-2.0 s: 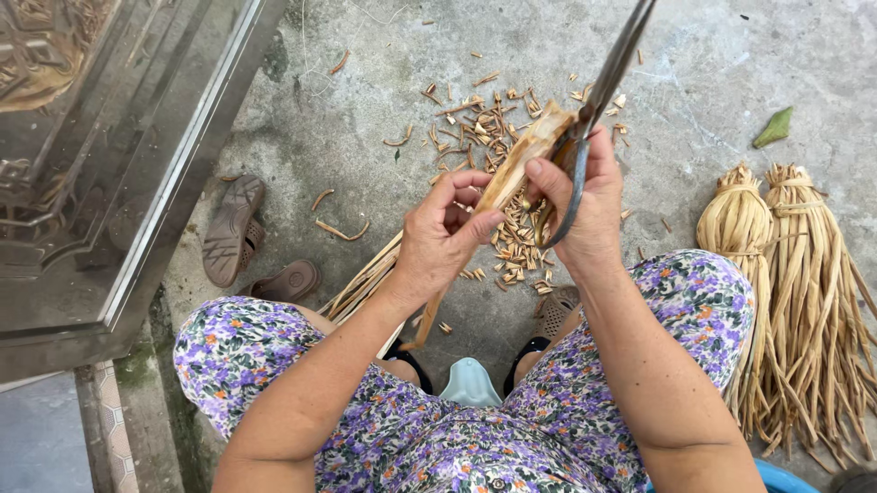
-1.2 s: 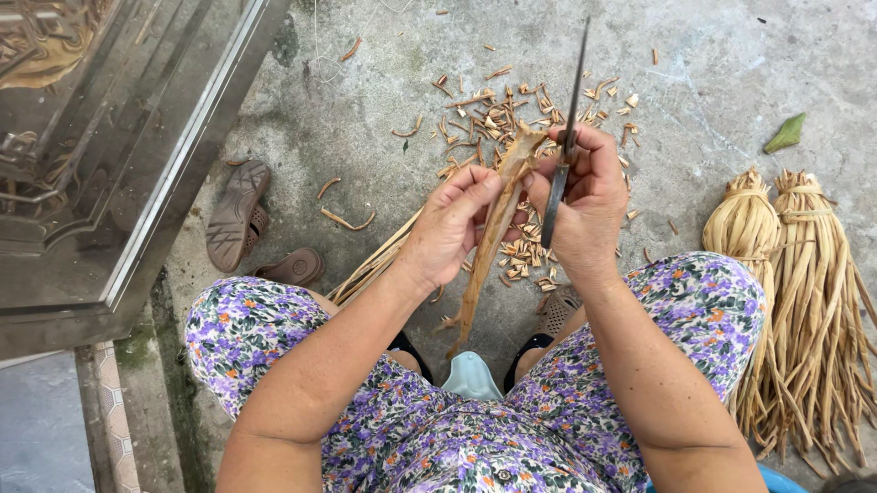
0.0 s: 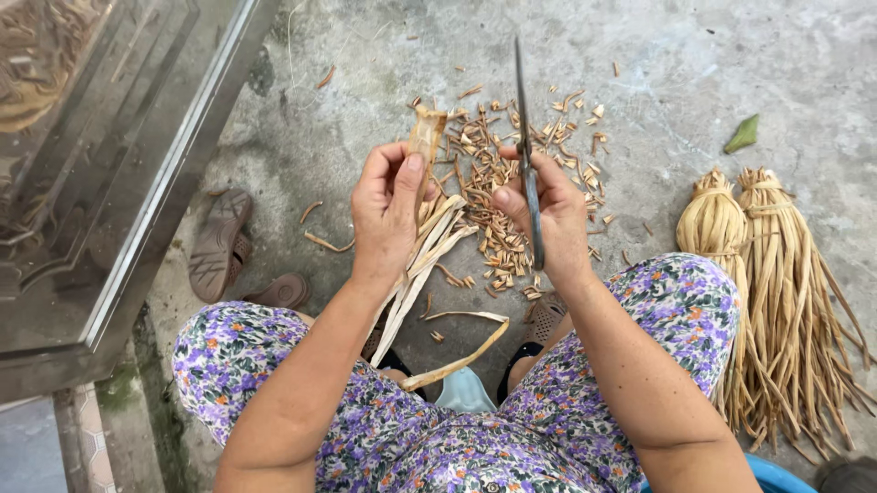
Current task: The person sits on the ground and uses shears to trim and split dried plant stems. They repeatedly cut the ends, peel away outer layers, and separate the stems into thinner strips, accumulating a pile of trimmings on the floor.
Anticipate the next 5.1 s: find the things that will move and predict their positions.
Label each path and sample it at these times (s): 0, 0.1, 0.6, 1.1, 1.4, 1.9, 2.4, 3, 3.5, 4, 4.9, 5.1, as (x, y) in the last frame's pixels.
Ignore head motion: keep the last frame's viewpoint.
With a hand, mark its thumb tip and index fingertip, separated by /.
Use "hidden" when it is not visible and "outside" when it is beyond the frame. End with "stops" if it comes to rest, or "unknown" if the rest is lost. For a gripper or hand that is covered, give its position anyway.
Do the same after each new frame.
large metal shears: (526, 153) (515, 171) (479, 214) (486, 220) (485, 217) (557, 159) (540, 173) (739, 127) hidden hidden (602, 103) (564, 133)
dried plant stem: (423, 151) (422, 145) (447, 182) (454, 193) (454, 193) (481, 212) (479, 221) (388, 136) (156, 176) (103, 144) (475, 244) (465, 211)
thin pale fiber strip: hidden hidden hidden hidden hidden hidden hidden (617, 130) (712, 196) (695, 198) (615, 208) (615, 208)
left hand: (419, 159)/(424, 156) (420, 162)/(424, 156) (440, 171)/(446, 163) (443, 176)/(445, 169) (441, 172)/(440, 164) (477, 196)/(477, 187) (492, 210)/(485, 205) (288, 120)/(310, 121) outside (37, 130)/(48, 122) (486, 231)/(483, 222) (466, 196)/(467, 191)
right hand: (493, 197)/(507, 155) (482, 212)/(502, 155) (448, 251)/(476, 184) (452, 251)/(478, 183) (457, 247)/(469, 189) (499, 201)/(521, 155) (504, 202)/(521, 164) (692, 131)/(720, 120) (775, 160)/(793, 145) unknown

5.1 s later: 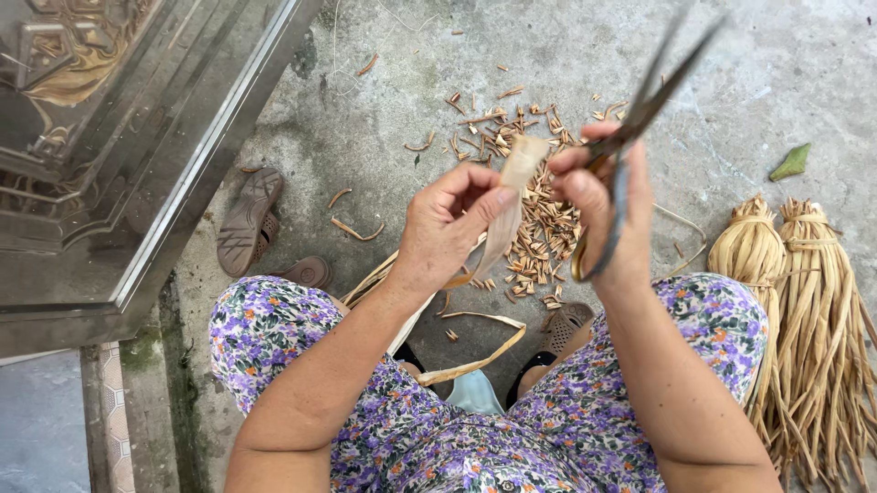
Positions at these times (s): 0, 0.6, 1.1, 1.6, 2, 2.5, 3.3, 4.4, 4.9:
large metal shears: (619, 144) (521, 215) (529, 209) (559, 183) (547, 201) (521, 217) (543, 196) (666, 158) (524, 241)
dried plant stem: (506, 212) (496, 188) (509, 196) (513, 216) (508, 230) (499, 218) (505, 234) (476, 281) (469, 214)
dried plant stem: (491, 357) (491, 357) (491, 357) (491, 357) (491, 357) (491, 357) (491, 357) (504, 253) (491, 143)
left hand: (510, 198)/(510, 192) (486, 177)/(491, 179) (502, 194)/(500, 197) (498, 195)/(507, 168) (499, 190)/(504, 171) (498, 187)/(491, 172) (500, 184)/(493, 174) (481, 284)/(486, 267) (505, 178)/(487, 148)
right hand: (567, 180)/(588, 138) (483, 250)/(507, 194) (494, 249)/(512, 201) (514, 227)/(517, 191) (518, 231)/(515, 194) (492, 251)/(503, 205) (523, 222)/(521, 206) (625, 164)/(637, 141) (511, 238)/(525, 200)

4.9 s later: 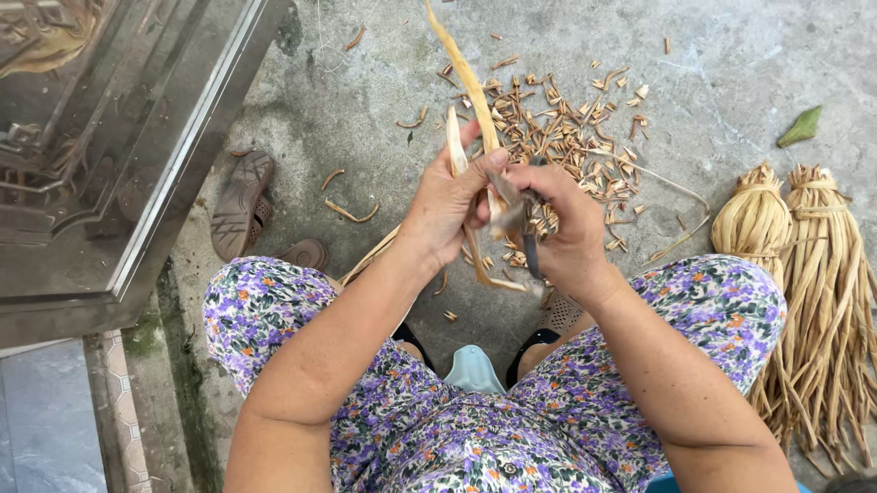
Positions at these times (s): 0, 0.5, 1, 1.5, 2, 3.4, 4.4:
large metal shears: (518, 219) (636, 120) (614, 139) (615, 125) (718, 80) (510, 173) (545, 150)
dried plant stem: (463, 192) (478, 172) (490, 178) (492, 184) (498, 210) (431, 152) (482, 166)
dried plant stem: (482, 116) (522, 211) (519, 209) (518, 205) (569, 188) (478, 138) (519, 153)
left hand: (498, 153)/(481, 122) (522, 189)/(532, 173) (524, 187)/(519, 184) (528, 193)/(528, 192) (521, 236)/(528, 233) (469, 130)/(466, 124) (514, 176)/(501, 180)
right hand: (506, 216)/(518, 176) (558, 181)/(579, 125) (534, 179)/(573, 121) (542, 163)/(574, 117) (632, 104)/(669, 71) (477, 209)/(514, 148) (524, 171)/(540, 131)

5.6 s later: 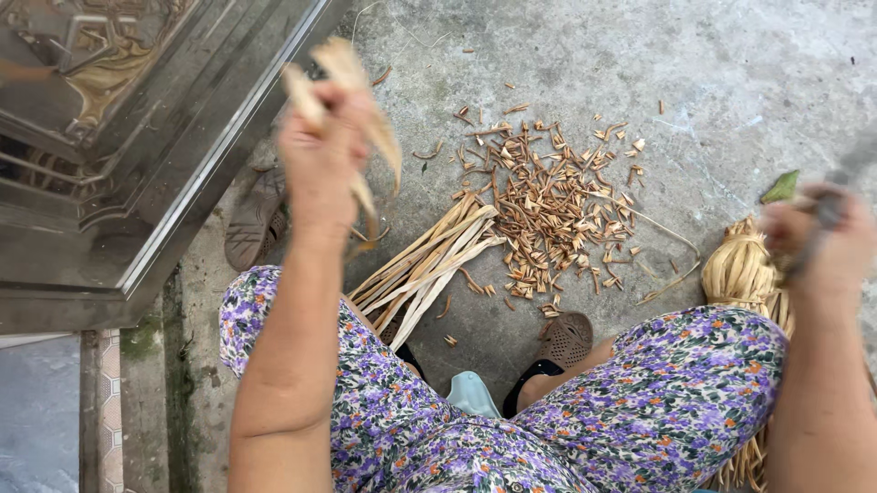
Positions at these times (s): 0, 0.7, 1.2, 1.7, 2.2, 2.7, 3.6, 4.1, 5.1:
large metal shears: (825, 212) (537, 224) (549, 219) (573, 195) (549, 221) (541, 226) (734, 213) (696, 218) (635, 181)
dried plant stem: (329, 137) (464, 192) (473, 200) (482, 203) (457, 187) (464, 189) (318, 137) (378, 237) (466, 204)
dried plant stem: (363, 103) (515, 217) (524, 200) (546, 252) (513, 207) (519, 210) (330, 159) (356, 277) (473, 211)
left hand: (353, 100)/(348, 102) (512, 191)/(507, 190) (520, 201)/(515, 199) (515, 211)/(545, 192) (502, 188)/(505, 182) (507, 193)/(509, 189) (281, 98)/(272, 112) (463, 279)/(459, 268) (485, 225)/(482, 214)
right hand: (767, 227)/(788, 201) (506, 258)/(536, 194) (517, 253)/(536, 212) (553, 245)/(539, 223) (522, 250)/(528, 207) (514, 255)/(522, 218) (744, 210)/(707, 202) (683, 222)/(661, 214) (577, 203)/(601, 178)

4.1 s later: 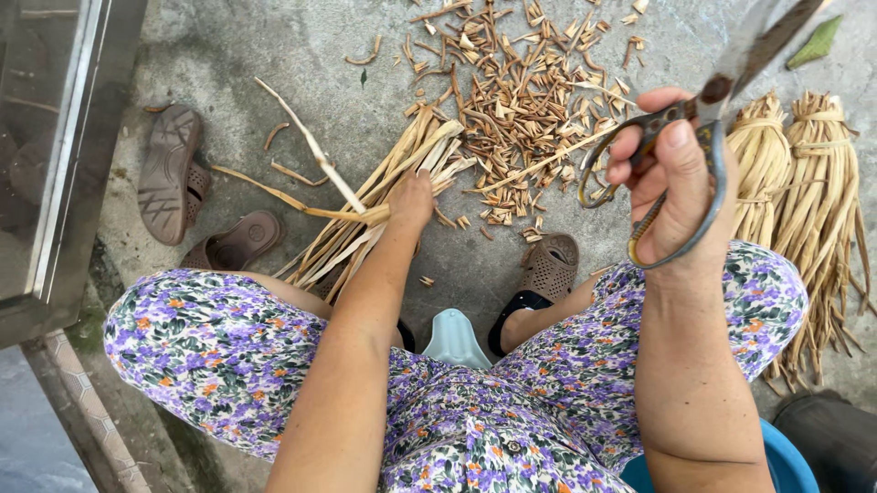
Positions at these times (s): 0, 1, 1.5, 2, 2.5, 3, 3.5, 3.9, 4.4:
large metal shears: (699, 116) (621, 64) (602, 53) (543, 101) (610, 76) (625, 71) (520, 118) (481, 158) (480, 160)
dried plant stem: (322, 157) (409, 113) (409, 158) (404, 120) (443, 146) (437, 146) (375, 124) (358, 120) (357, 118)
dried plant stem: (308, 208) (419, 121) (420, 162) (425, 118) (457, 157) (452, 151) (391, 119) (373, 114) (372, 112)
dried plant stem: hidden (462, 96) (504, 151) (469, 192) (484, 179) (489, 174) (446, 117) (432, 111) (434, 118)
left hand: (429, 192)/(423, 180) (437, 139)/(432, 124) (425, 176)/(415, 156) (470, 136)/(473, 123) (497, 183)/(493, 166) (491, 172)/(485, 165) (443, 128)/(443, 119) (428, 115)/(430, 114) (428, 117)/(429, 115)
right hand: (681, 127)/(653, 111) (543, 106)/(575, 63) (524, 108)/(556, 64) (476, 173)/(496, 117) (522, 143)/(556, 77) (534, 133)/(567, 65) (473, 172)/(491, 103) (441, 200)/(474, 115) (442, 198)/(470, 131)

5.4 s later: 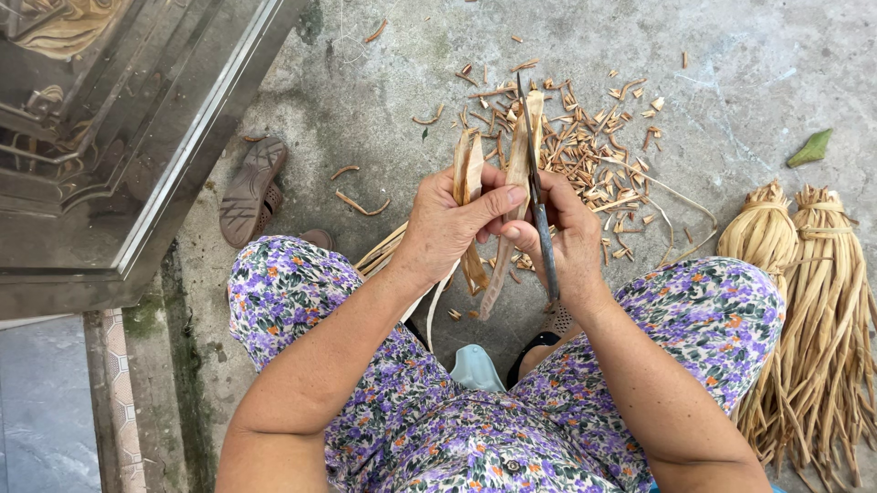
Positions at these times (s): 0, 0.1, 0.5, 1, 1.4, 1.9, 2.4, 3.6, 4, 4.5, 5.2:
large metal shears: (537, 199) (537, 199) (545, 194) (556, 178) (538, 187) (601, 177) (515, 215) (508, 210) (482, 154) (596, 128) (526, 190)
dried plant stem: (460, 178) (460, 178) (468, 183) (455, 177) (427, 152) (257, 160) (224, 169) (303, 161) (395, 126) (462, 156) (418, 143)
dried plant stem: (473, 175) (473, 176) (481, 180) (468, 173) (441, 149) (234, 149) (222, 156) (318, 162) (405, 126) (473, 155) (432, 138)
dried plant stem: (515, 192) (516, 192) (522, 201) (506, 191) (494, 217) (274, 125) (267, 169) (335, 162) (414, 125) (487, 160) (445, 146)
dried plant stem: hidden hidden hidden hidden hidden (467, 252) (467, 252) (459, 244) (439, 165) (470, 197) (464, 162)
left hand: (516, 193)/(512, 195) (516, 194)/(513, 197) (521, 204)/(518, 208) (507, 190)/(512, 186) (480, 152)/(495, 146) (155, 114)/(180, 111) (238, 144)/(274, 165) (367, 157)/(366, 153) (447, 153)/(426, 102) (506, 186)/(502, 177) (477, 146)/(478, 139)
right hand: (504, 230)/(524, 180) (506, 233)/(522, 184) (516, 231)/(523, 190) (510, 214)/(525, 178) (498, 223)/(509, 189) (568, 178)/(587, 160) (492, 237)/(514, 222) (481, 212)/(508, 202) (443, 192)/(465, 164) (533, 184)/(567, 129) (486, 222)/(525, 159)

